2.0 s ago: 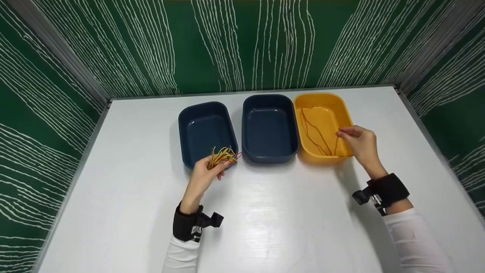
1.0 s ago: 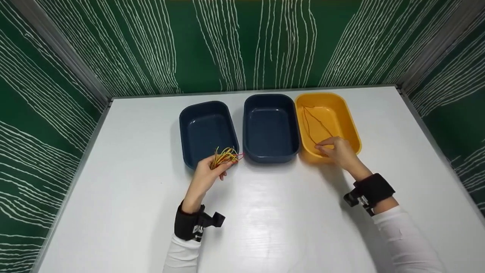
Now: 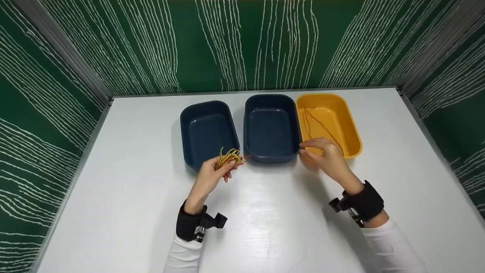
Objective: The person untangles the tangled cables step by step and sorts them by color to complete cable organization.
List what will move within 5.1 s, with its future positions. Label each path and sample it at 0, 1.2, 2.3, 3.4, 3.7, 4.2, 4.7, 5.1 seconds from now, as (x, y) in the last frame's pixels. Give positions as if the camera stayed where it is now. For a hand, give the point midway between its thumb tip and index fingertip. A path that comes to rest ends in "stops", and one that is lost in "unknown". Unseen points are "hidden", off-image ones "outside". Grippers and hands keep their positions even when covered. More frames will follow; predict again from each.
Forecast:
bundle of tangled colored cables: (229, 159) (236, 161) (238, 165) (242, 171) (241, 171) (241, 170) (233, 167) (225, 164)
thin yellow cable: hidden hidden (254, 164) (260, 157) (264, 155) (267, 153) (274, 152) (282, 150)
left hand: (245, 162) (251, 165) (252, 168) (252, 170) (249, 169) (249, 167) (243, 164) (237, 162)
right hand: (311, 148) (269, 169) (274, 168) (293, 153) (298, 150) (307, 145) (324, 143) (339, 140)

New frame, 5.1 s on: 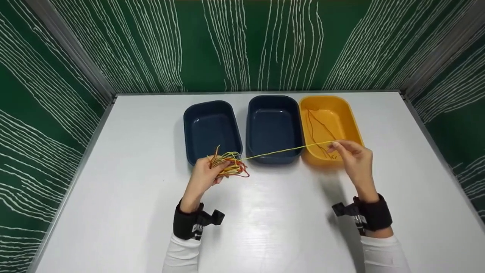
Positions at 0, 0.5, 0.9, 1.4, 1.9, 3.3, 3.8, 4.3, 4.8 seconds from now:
bundle of tangled colored cables: (228, 164) (206, 159) (211, 159) (218, 160) (221, 161) stops
thin yellow cable: (285, 150) (307, 131) (308, 123) (306, 116) (300, 111) (263, 97) (262, 96) (255, 117) (252, 129)
left hand: (239, 161) (216, 156) (219, 158) (226, 159) (229, 160) (233, 162) stops
right hand: (343, 142) (376, 137) (377, 135) (369, 127) (359, 120) (316, 85) (302, 94) (295, 125) (292, 150)

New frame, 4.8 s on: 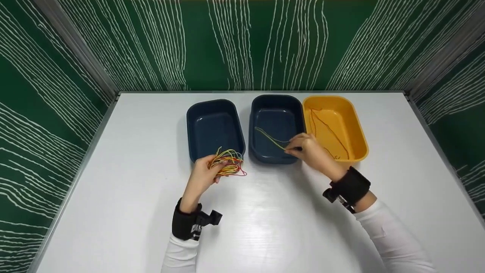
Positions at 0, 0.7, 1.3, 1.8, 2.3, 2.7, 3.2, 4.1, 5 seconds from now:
thin yellow cable: (256, 128) (260, 120) stops
thin red cable: hidden hidden hidden hidden hidden hidden hidden (250, 166) (257, 157)
left hand: (236, 161) (235, 161) (235, 161) (236, 161) (237, 162) (239, 163) (242, 165) stops
right hand: (295, 150) (296, 152) (290, 149) (283, 149) (289, 147) (284, 155) (273, 164) (265, 170) (286, 159)

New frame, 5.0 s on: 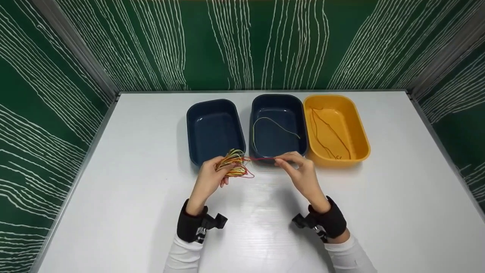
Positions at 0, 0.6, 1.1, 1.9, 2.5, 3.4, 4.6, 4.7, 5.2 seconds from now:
bundle of tangled colored cables: (234, 164) (232, 162) (227, 159) (225, 159) (209, 155) (215, 156) stops
thin red cable: (258, 159) (263, 156) (269, 152) (274, 149) (300, 134) (305, 130) (336, 111) stops
left hand: (244, 165) (241, 162) (233, 158) (233, 159) (218, 156) (223, 157) stops
right hand: (286, 160) (299, 152) (315, 145) (327, 142) (358, 137) (366, 135) (399, 115) (400, 115) (394, 116)

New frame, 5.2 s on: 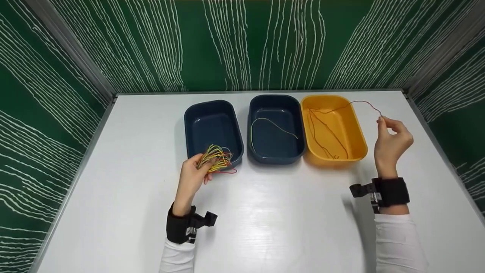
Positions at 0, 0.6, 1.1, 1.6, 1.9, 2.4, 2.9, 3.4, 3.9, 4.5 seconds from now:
bundle of tangled colored cables: (216, 159) (216, 158) (216, 158) (217, 158) (218, 158) (223, 161) (229, 163) stops
thin red cable: (333, 111) (336, 116) (335, 118) (327, 127) stops
left hand: (224, 159) (225, 158) (224, 159) (225, 158) (226, 159) (232, 161) (238, 164) stops
right hand: (390, 116) (367, 129) (360, 144) (358, 151) (355, 146) (323, 142) (274, 160) (259, 166) (267, 163) (282, 154)

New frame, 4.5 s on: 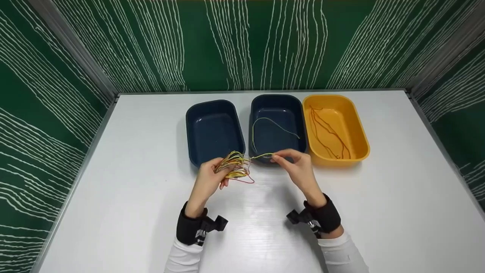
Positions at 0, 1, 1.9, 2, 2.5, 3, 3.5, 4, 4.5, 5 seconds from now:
bundle of tangled colored cables: (234, 165) (224, 160) (205, 153) (203, 153) (204, 153) (207, 154) (209, 155) stops
thin yellow cable: (258, 157) (268, 148) (282, 143) (292, 147) (293, 144) (289, 132) (291, 118) (286, 116) (280, 123) (275, 124)
left hand: (242, 166) (232, 160) (213, 155) (212, 154) (212, 155) (214, 156) (217, 156) stops
right hand: (283, 155) (318, 143) (342, 138) (343, 138) (343, 136) (347, 129) (339, 121) (320, 118) (305, 134) (300, 146)

